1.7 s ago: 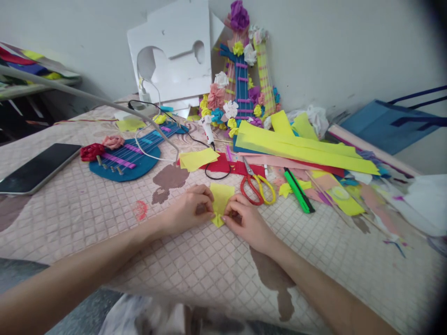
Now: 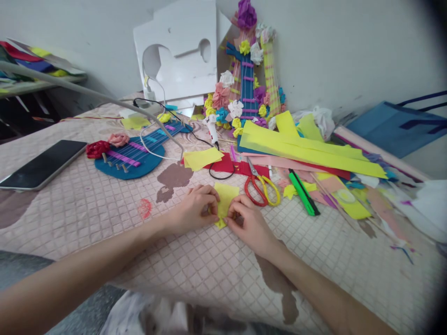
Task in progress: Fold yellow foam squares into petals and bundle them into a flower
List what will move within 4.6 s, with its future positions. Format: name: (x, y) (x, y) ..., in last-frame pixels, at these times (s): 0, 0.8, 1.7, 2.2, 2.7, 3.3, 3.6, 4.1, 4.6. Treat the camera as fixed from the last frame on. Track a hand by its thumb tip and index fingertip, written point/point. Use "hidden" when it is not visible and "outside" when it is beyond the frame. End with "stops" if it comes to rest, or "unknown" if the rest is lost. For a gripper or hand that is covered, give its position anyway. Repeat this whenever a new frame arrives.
left hand: (216, 217)/(214, 217) (215, 217)/(216, 212) (219, 223)/(218, 217) (220, 225)/(219, 213) (215, 215)/(215, 217) (214, 216)/(218, 216) (215, 216)/(218, 216) (216, 219)/(218, 217) (218, 234)/(218, 218)

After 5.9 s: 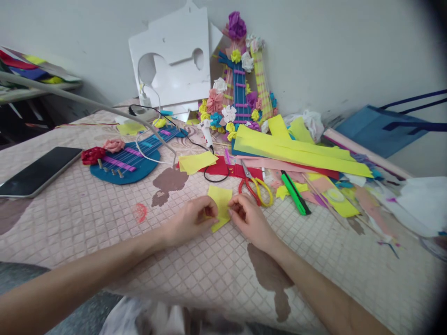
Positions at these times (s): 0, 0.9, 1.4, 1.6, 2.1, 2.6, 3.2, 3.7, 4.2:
small yellow crepe paper piece: (220, 207) (217, 208) (220, 214) (225, 205) (224, 209) (220, 205) (214, 215) stops
left hand: (213, 218)/(215, 216) (212, 199)/(212, 188) (226, 204)/(218, 200) (224, 203)/(222, 193) (214, 196)/(214, 186) (216, 218)/(224, 195) (202, 223)/(210, 221) (204, 226)/(204, 229) (204, 220)/(205, 223)
right hand: (234, 212)/(230, 208) (233, 207)/(232, 201) (234, 208)/(239, 185) (237, 201)/(241, 181) (241, 204)/(232, 203) (234, 211)/(233, 212) (230, 225)/(220, 225) (222, 227)/(221, 228) (222, 225)/(224, 225)

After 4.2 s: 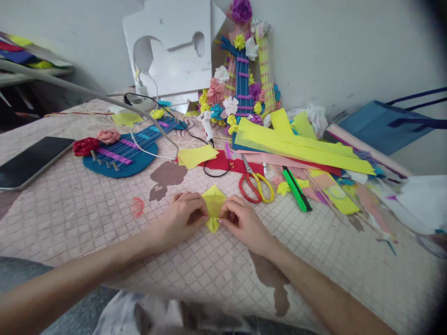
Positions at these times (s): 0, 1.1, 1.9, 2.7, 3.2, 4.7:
left hand: (204, 216)/(204, 219) (204, 216)/(204, 218) (206, 216)/(208, 217) (209, 231)/(209, 220) (201, 215)/(204, 217) (192, 221)/(198, 227)
right hand: (222, 221)/(224, 221) (223, 221)/(225, 222) (223, 221)/(219, 221) (223, 231)/(219, 221) (216, 226)/(218, 222) (236, 205)/(231, 200)

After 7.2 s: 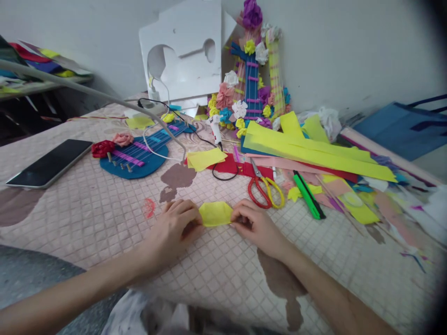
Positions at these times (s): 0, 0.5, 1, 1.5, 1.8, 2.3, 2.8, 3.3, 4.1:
small yellow crepe paper piece: (216, 214) (216, 215) (215, 214) (215, 214) (216, 214) (215, 214) (216, 214) (216, 215) (209, 191)
left hand: (201, 225)/(200, 227) (201, 223)/(200, 226) (200, 222)/(199, 225) (200, 222)/(198, 225) (199, 220)/(198, 224) (195, 220)/(203, 221) (204, 218)/(202, 220) (206, 204)/(207, 197) (210, 181)/(213, 181)
right hand: (235, 223)/(233, 226) (234, 221)/(233, 223) (235, 220)/(234, 223) (236, 220)/(234, 223) (236, 221)/(234, 223) (236, 221)/(229, 221) (232, 221)/(230, 221) (243, 208)/(243, 208) (244, 209)/(243, 210)

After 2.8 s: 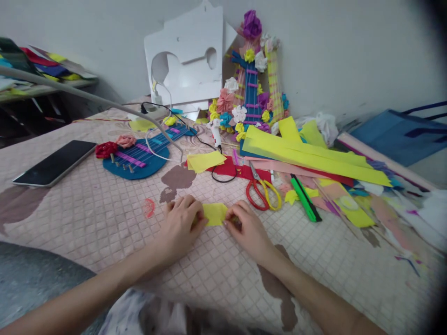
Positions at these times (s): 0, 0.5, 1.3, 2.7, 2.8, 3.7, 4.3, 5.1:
small yellow crepe paper piece: (214, 215) (215, 216) (208, 192) (222, 215) (222, 216) (220, 219) (220, 214) (221, 213)
left hand: (203, 218)/(201, 220) (205, 204)/(206, 198) (209, 182)/(212, 183) (208, 218)/(215, 215) (211, 220)/(215, 215) (204, 222)/(210, 222) (207, 218)/(207, 222) (204, 215)/(204, 217)
right hand: (230, 222)/(228, 222) (241, 209)/(241, 209) (241, 210)/(241, 211) (238, 220)/(234, 221) (238, 219)/(235, 222) (238, 224)/(233, 224) (235, 225)/(233, 225) (237, 221)/(237, 224)

